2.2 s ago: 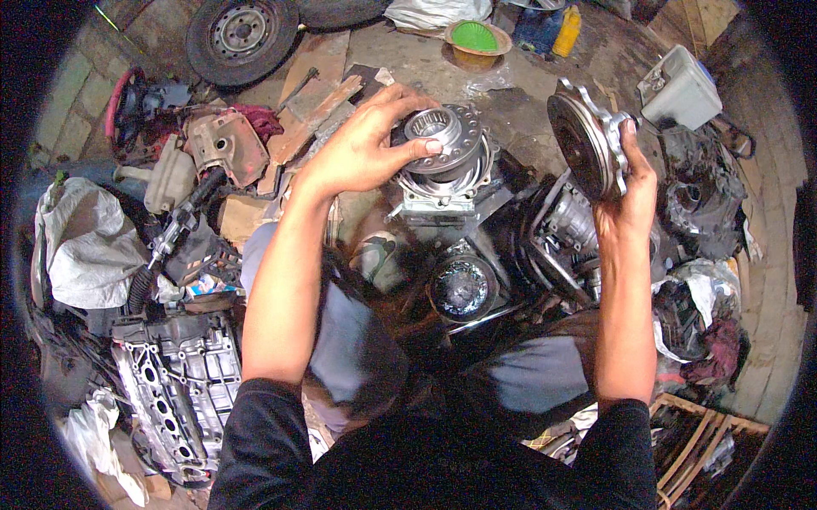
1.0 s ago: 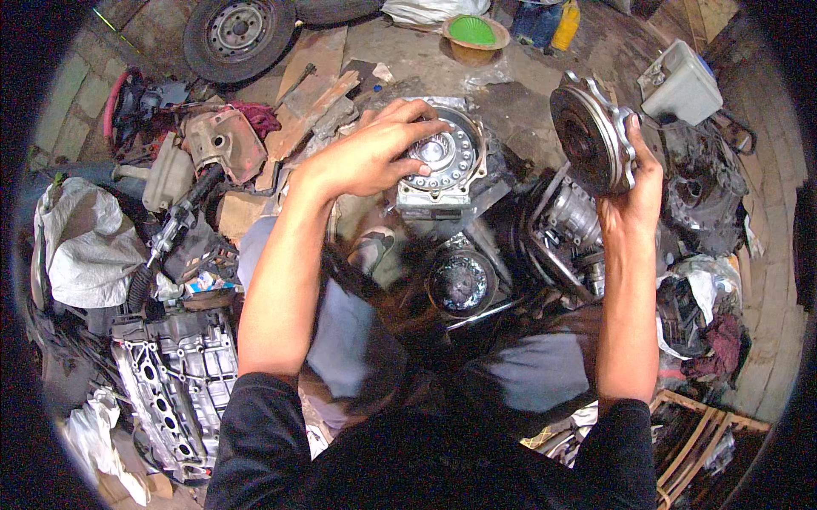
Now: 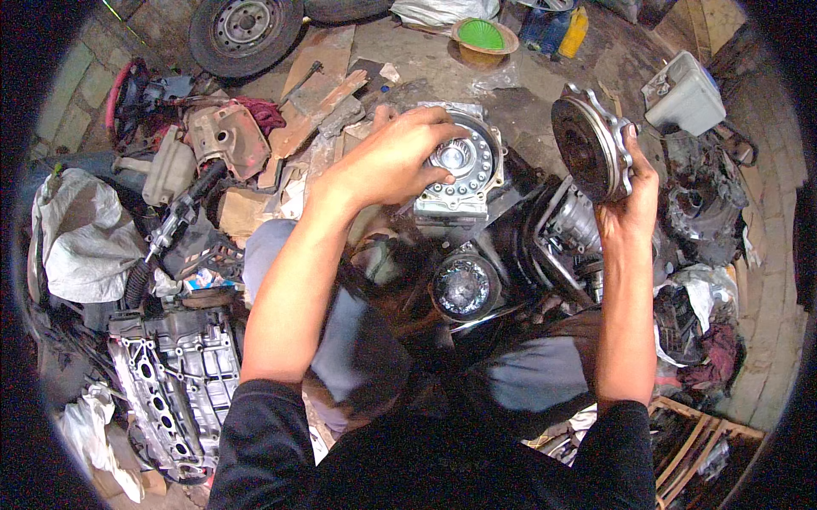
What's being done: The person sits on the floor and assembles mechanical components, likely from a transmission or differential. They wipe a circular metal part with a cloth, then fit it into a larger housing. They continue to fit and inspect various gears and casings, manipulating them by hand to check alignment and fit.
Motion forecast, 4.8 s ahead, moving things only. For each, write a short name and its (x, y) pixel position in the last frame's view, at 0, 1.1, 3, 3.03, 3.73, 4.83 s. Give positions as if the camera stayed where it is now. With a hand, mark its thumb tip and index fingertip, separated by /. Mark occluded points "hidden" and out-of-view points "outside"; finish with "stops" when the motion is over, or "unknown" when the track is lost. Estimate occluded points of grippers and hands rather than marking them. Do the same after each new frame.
left hand: (442, 178)/(462, 135) (450, 181)/(489, 142) (451, 180)/(480, 133) (455, 184)/(487, 135) (440, 171)/(468, 123) (473, 165)/(447, 132)

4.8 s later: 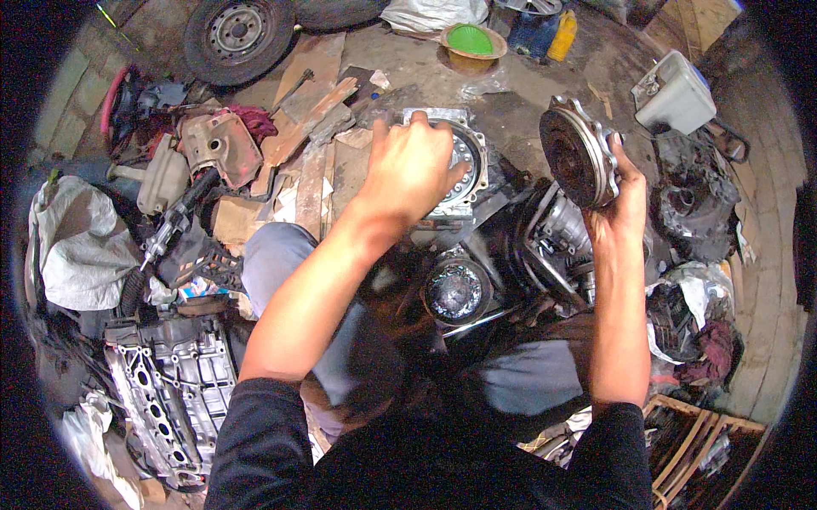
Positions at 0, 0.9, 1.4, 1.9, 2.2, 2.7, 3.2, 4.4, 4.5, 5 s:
round metal scroll rotor with bearing hub: (444, 162) (440, 164) (439, 161) (438, 160) (440, 160) (439, 159) (440, 160) (425, 141) (407, 137) (387, 119)
round metal housing cover with lugged rim: (580, 153) (577, 155) (582, 157) (582, 157) (583, 155) (584, 158) (583, 158) (656, 140) (660, 135) (665, 147)
left hand: (459, 169)/(434, 137) (435, 181)/(449, 145) (456, 178)/(458, 138) (443, 177)/(443, 135) (445, 178)/(440, 143) (451, 174)/(441, 135) (442, 177)/(444, 135) (426, 115)/(403, 106) (397, 98)/(389, 109) (367, 83)/(388, 81)
right hand: (616, 136)/(593, 131) (612, 139)/(590, 134) (613, 142)/(592, 133) (615, 142)/(592, 135) (614, 143)/(594, 132) (615, 144)/(594, 136) (615, 144)/(593, 135) (685, 144)/(668, 119) (688, 140)/(669, 115) (692, 156)/(674, 129)

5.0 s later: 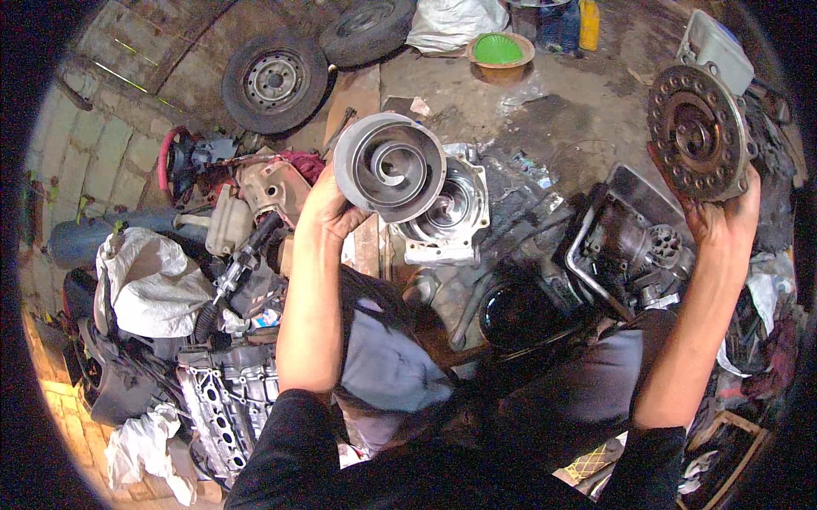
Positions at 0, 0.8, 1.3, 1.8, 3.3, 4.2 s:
round metal scroll rotor with bearing hub: (391, 167) (425, 179) (437, 194) (438, 197) (440, 202) (440, 204)
round metal housing cover with lugged rim: (698, 133) (712, 149) (723, 161) (723, 160) (706, 148) (712, 155)
left hand: (361, 138)/(385, 129) (413, 152)/(412, 144) (430, 183)/(422, 158) (429, 203)/(426, 164) (440, 227)/(446, 181) (440, 227)/(445, 179)
right hand: (730, 137)/(704, 105) (744, 158)/(723, 123) (754, 162)/(733, 127) (750, 160)/(730, 130) (737, 153)/(715, 122) (742, 160)/(720, 127)

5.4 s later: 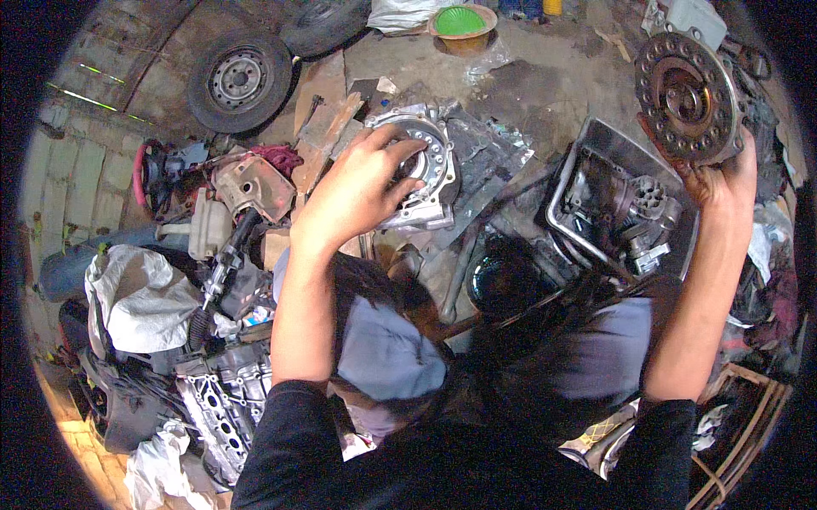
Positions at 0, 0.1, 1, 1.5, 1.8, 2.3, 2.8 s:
round metal housing cover with lugged rim: (688, 99) (689, 100) (557, 145) (502, 147) stops
left hand: (415, 184)/(419, 145) (414, 180)/(413, 144) (286, 93)/(313, 100) (263, 101)/(298, 107) (270, 101)/(302, 106) (301, 132)/(325, 133) (260, 138)/(306, 119)
right hand: (717, 103)/(691, 75) (719, 104)/(690, 74) (571, 117)/(587, 120) (500, 141)/(515, 119) (494, 140)/(519, 117) (533, 107)/(539, 83) (611, 103)/(604, 101)

